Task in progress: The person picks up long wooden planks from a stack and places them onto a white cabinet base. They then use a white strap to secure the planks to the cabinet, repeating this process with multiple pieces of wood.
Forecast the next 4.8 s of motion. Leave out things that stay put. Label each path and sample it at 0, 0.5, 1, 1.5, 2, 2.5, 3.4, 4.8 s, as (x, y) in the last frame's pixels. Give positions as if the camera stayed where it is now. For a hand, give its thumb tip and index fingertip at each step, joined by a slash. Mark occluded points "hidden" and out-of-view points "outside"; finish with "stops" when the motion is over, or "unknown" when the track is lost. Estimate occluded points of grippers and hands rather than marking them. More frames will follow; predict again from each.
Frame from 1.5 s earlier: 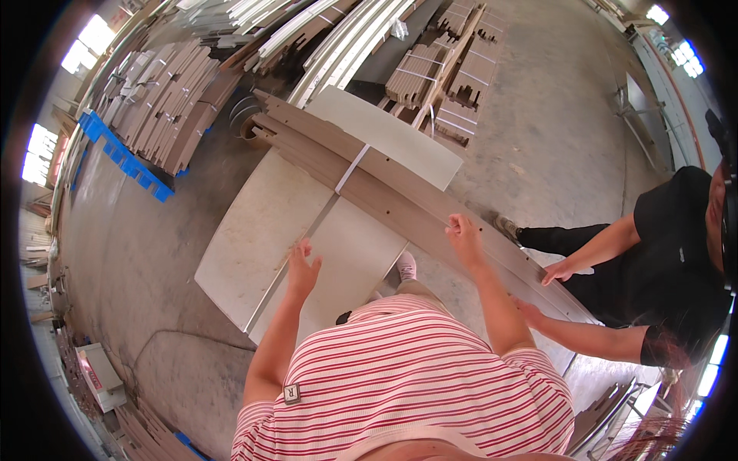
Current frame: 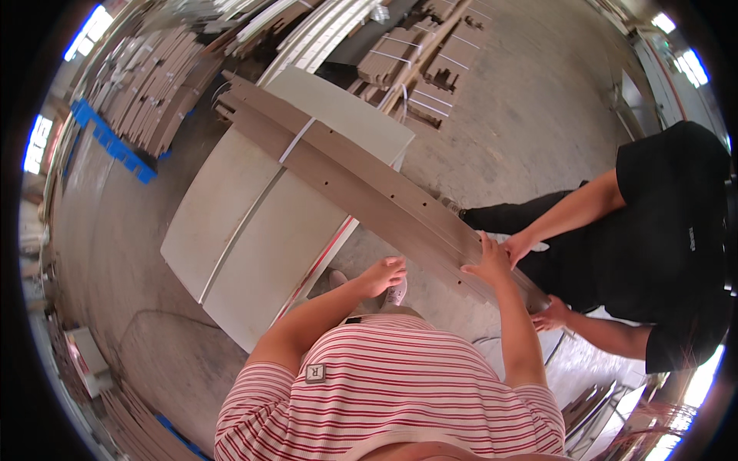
bundle of long brown planks: (375, 196) (368, 196) (321, 154) (297, 148) (290, 132) stops
white packing strap: (240, 232) (240, 232) (240, 232) (259, 238) (240, 223) (229, 201) (230, 182) (312, 145)
left hand: (400, 258)/(403, 263) (414, 246)/(418, 250) (323, 218)/(322, 217) (210, 306)/(222, 300) (168, 273)/(163, 271) (169, 285)/(163, 266) (138, 325)/(130, 310) (288, 251)/(278, 235)
right hand: (466, 268)/(484, 234) (472, 265)/(484, 234) (397, 210)/(409, 175) (374, 217)/(367, 186) (351, 198)/(355, 186) (310, 132)/(307, 127) (332, 121)/(334, 120) (364, 203)/(363, 156)

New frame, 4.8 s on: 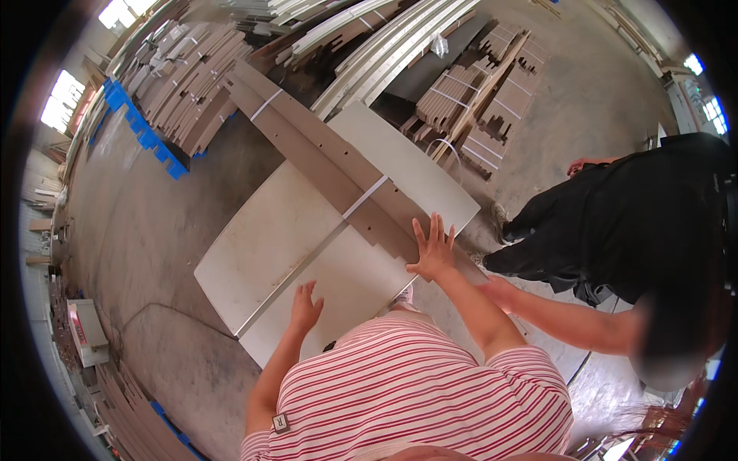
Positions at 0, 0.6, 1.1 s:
left hand: (321, 300)/(313, 282) (339, 330)/(331, 301) (335, 327)/(328, 294)
right hand: (410, 267)/(418, 219) (401, 319)/(405, 300) (421, 374)/(426, 364)

